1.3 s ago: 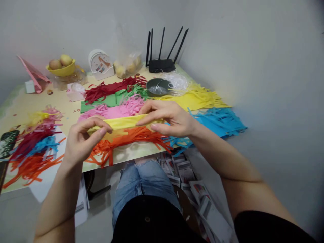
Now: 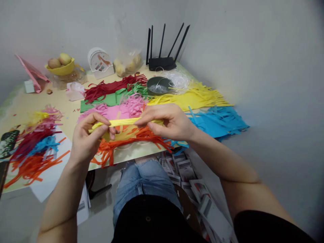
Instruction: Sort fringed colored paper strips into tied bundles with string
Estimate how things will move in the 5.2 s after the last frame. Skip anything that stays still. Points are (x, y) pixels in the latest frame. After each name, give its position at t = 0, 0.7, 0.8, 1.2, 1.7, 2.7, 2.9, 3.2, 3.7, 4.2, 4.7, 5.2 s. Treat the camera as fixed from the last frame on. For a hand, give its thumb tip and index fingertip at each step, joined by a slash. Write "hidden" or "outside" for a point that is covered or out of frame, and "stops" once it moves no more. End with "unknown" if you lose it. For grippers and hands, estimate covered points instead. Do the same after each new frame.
yellow fringed paper strip: (123, 122) (127, 123) (127, 123) (126, 122) (130, 128) (123, 125) (120, 118) (121, 108) (131, 119) (128, 121) (121, 129) (118, 136)
short piece of white string: hidden hidden hidden hidden hidden hidden hidden hidden (157, 84) (144, 86) (121, 115) (115, 120)
left hand: (111, 127)/(108, 127) (121, 129)/(116, 131) (120, 129)/(114, 129) (117, 127)/(118, 128) (125, 132)/(127, 130) (115, 122)/(119, 119) (116, 119)/(118, 115) (109, 109)/(110, 110) (120, 107)/(122, 110) (122, 111)/(121, 110) (118, 118)/(118, 119) (114, 124)/(114, 124)
right hand: (147, 125)/(135, 130) (139, 122)/(140, 122) (139, 121)/(138, 122) (140, 122)/(134, 124) (143, 127)/(135, 133) (120, 126)/(119, 126) (118, 117)/(117, 117) (125, 104)/(121, 105) (159, 84)/(159, 83) (146, 87)/(144, 88) (122, 116)/(125, 116) (115, 121)/(118, 120)

